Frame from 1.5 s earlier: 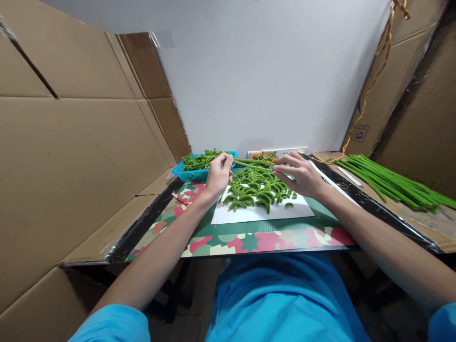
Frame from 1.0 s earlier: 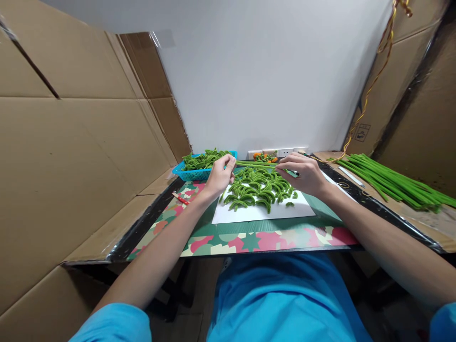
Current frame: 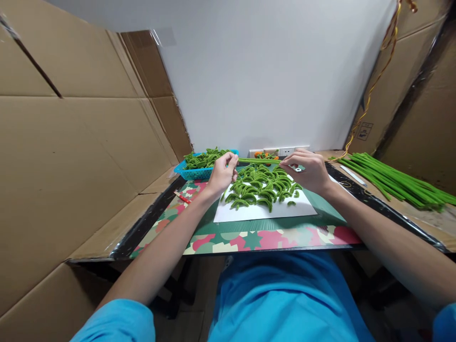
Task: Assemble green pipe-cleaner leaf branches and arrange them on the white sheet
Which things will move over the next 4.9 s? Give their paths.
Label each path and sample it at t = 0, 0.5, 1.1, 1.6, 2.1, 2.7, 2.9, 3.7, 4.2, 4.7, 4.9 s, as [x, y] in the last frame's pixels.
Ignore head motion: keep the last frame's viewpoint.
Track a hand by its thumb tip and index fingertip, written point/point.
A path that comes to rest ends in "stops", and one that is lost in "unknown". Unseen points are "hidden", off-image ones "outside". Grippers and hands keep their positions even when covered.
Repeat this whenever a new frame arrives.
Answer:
bunch of green pipe cleaners: [259, 161] [258, 162] [258, 164] [254, 167] [257, 170] [260, 169] [258, 170] [263, 166] [270, 168] [268, 172] [266, 173]
left hand: [242, 154]/[235, 165] [240, 152]/[234, 162] [242, 153]/[235, 164] [238, 150]/[233, 161] [250, 157]/[245, 167] [256, 160]/[250, 170] [252, 161]/[246, 169] [252, 159]/[253, 161] [265, 172]/[262, 172] [261, 167]/[265, 173] [264, 172]/[265, 174]
right hand: [282, 164]/[281, 170] [280, 166]/[278, 170] [282, 166]/[282, 177] [273, 179]/[273, 181] [262, 183]/[265, 187] [268, 175]/[270, 183] [265, 177]/[266, 183] [267, 177]/[269, 185] [273, 167]/[270, 167] [267, 178]/[266, 175] [267, 177]/[265, 175]

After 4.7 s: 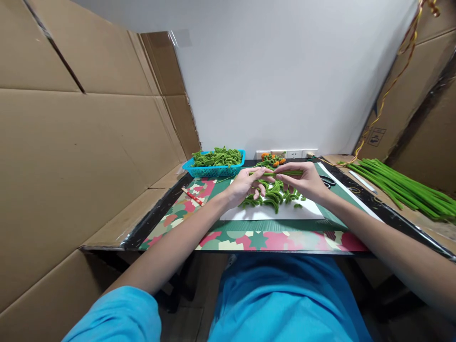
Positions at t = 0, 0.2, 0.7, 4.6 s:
left hand: [270, 167]/[273, 173] [273, 172]/[273, 174] [270, 170]/[265, 175] [239, 159]/[246, 178]
right hand: [276, 178]/[274, 175] [275, 177]/[273, 175] [278, 177]/[274, 174] [284, 163]/[282, 177]

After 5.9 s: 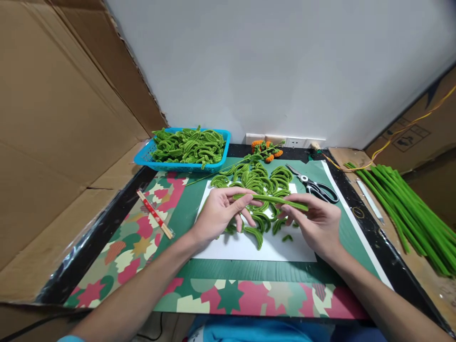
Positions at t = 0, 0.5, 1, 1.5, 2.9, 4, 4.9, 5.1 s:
bunch of green pipe cleaners: [271, 199] [271, 202] [270, 200] [271, 200] [266, 205] [267, 207] [268, 215] [269, 216]
left hand: [257, 197]/[259, 197] [262, 205]/[263, 200] [258, 201]/[265, 200] [251, 192]/[250, 206] [261, 204]/[263, 217] [263, 205]/[257, 209] [270, 216]/[261, 219] [271, 216]/[262, 221]
right hand: [283, 207]/[283, 202] [283, 203]/[280, 209] [289, 201]/[278, 200] [293, 204]/[288, 202] [285, 206]/[278, 200] [279, 211]/[280, 218] [276, 220]/[274, 229] [276, 219]/[276, 228]

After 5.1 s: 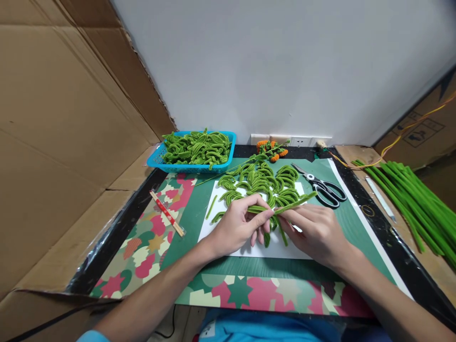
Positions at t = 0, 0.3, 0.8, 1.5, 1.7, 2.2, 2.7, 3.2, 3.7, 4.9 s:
bunch of green pipe cleaners: [276, 212] [279, 219] [280, 219] [273, 208] [273, 210] [278, 211] [269, 199] [271, 206] [275, 204] [285, 195]
left hand: [277, 212]/[269, 217] [283, 222]/[272, 227] [286, 223]/[275, 229] [279, 211]/[272, 210] [279, 213]/[272, 212] [277, 213]/[276, 215] [267, 200]/[268, 200] [275, 208]/[270, 210] [274, 207]/[274, 210] [270, 196]/[263, 206]
right hand: [283, 215]/[282, 224] [284, 222]/[289, 237] [285, 226]/[292, 240] [283, 215]/[276, 211] [284, 216]/[275, 214] [288, 215]/[276, 217] [275, 201]/[277, 208] [285, 215]/[271, 211] [272, 207]/[279, 213] [283, 193]/[291, 208]

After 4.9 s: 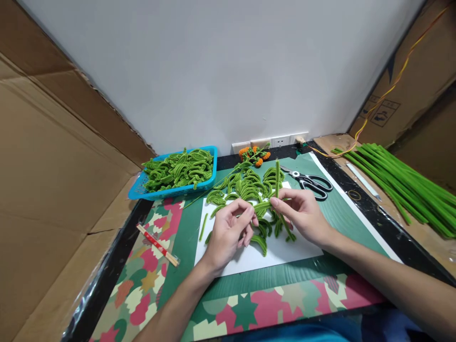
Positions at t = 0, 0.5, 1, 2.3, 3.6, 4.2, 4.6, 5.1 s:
bunch of green pipe cleaners: [271, 203] [270, 205] [271, 211] [270, 211] [259, 220] [262, 216] [263, 214] [266, 215]
left hand: [256, 208]/[253, 218] [246, 220]/[255, 219] [252, 213]/[252, 211] [258, 215]/[261, 209] [260, 214]/[256, 219] [261, 215]/[264, 216] [264, 215]/[264, 226] [274, 222]/[270, 229]
right hand: [267, 203]/[280, 214] [269, 207]/[277, 216] [271, 216]/[279, 223] [270, 210]/[274, 221] [257, 233]/[263, 231] [260, 226]/[266, 213] [262, 222]/[269, 215] [267, 215]/[269, 216]

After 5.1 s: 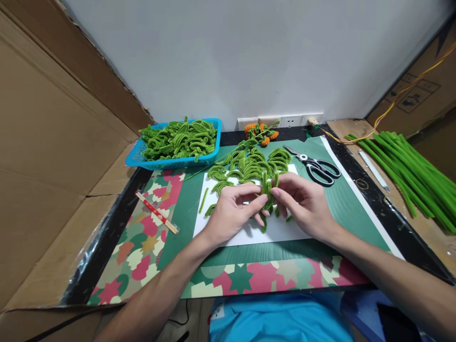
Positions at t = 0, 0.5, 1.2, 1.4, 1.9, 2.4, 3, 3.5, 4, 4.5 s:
bunch of green pipe cleaners: [269, 192] [267, 196] [262, 192] [261, 190] [261, 193] [263, 195] [261, 193] [263, 191] [262, 193] [261, 198]
left hand: [278, 199]/[271, 206] [271, 197]/[263, 199] [268, 193]/[263, 195] [266, 192]/[261, 196] [268, 193]/[265, 194] [271, 194]/[265, 195] [278, 203]/[267, 205] [273, 193]/[266, 194] stops
right hand: [270, 192]/[272, 193] [281, 183]/[277, 171] [268, 190]/[271, 184] [266, 193]/[265, 190] [266, 193]/[265, 189] [267, 194]/[268, 185] [270, 194]/[269, 196] [269, 190]/[267, 187] [266, 195]/[267, 194] [267, 190]/[268, 198]

